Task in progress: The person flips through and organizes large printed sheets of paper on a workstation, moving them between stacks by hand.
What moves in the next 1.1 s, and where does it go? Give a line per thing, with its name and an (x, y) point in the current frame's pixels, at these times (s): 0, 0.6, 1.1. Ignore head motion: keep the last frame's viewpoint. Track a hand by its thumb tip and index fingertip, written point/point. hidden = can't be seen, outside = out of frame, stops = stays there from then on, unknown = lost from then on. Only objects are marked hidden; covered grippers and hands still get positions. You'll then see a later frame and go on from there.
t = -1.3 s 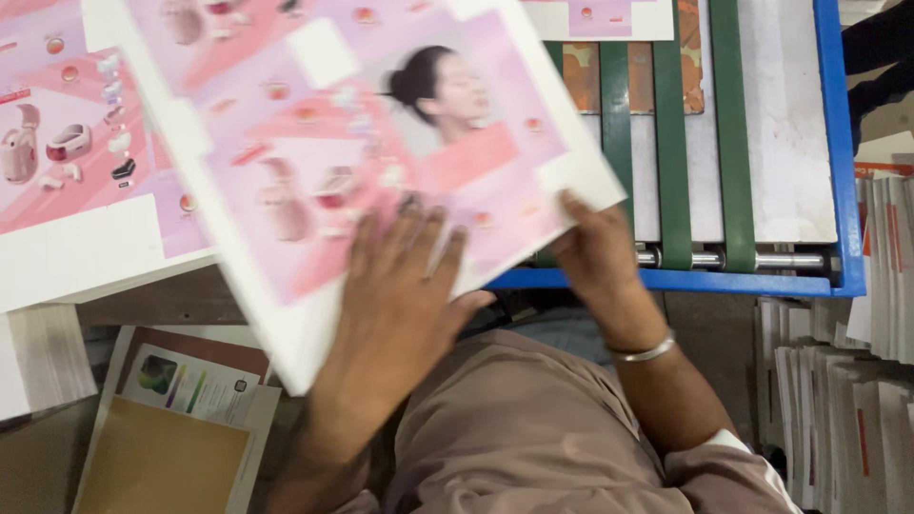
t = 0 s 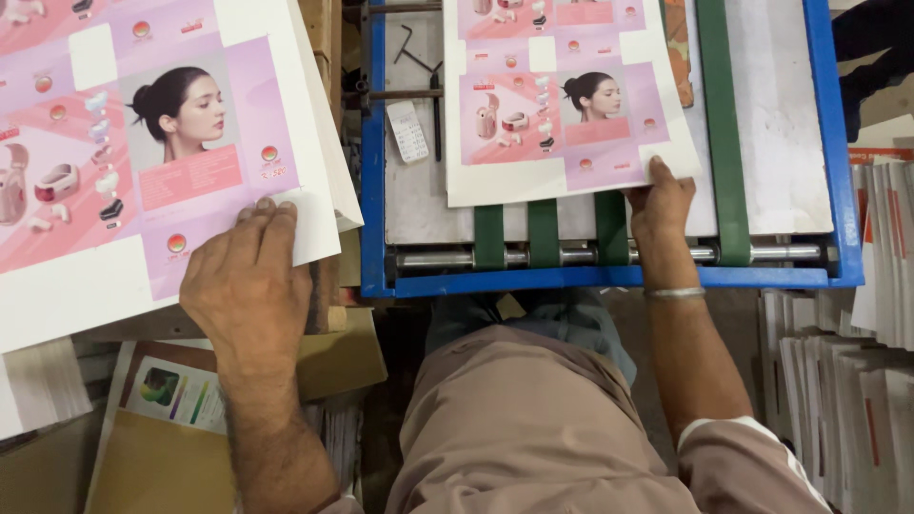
pink printed packaging sheet: (560, 79) (551, 42) (551, 42)
pink printed packaging sheet: (136, 128) (141, 130) (210, 146)
left hand: (284, 236)/(285, 216) (308, 267)/(294, 221) (388, 259)/(370, 208)
right hand: (655, 159)/(657, 148) (643, 203)/(636, 196) (512, 261)/(486, 237)

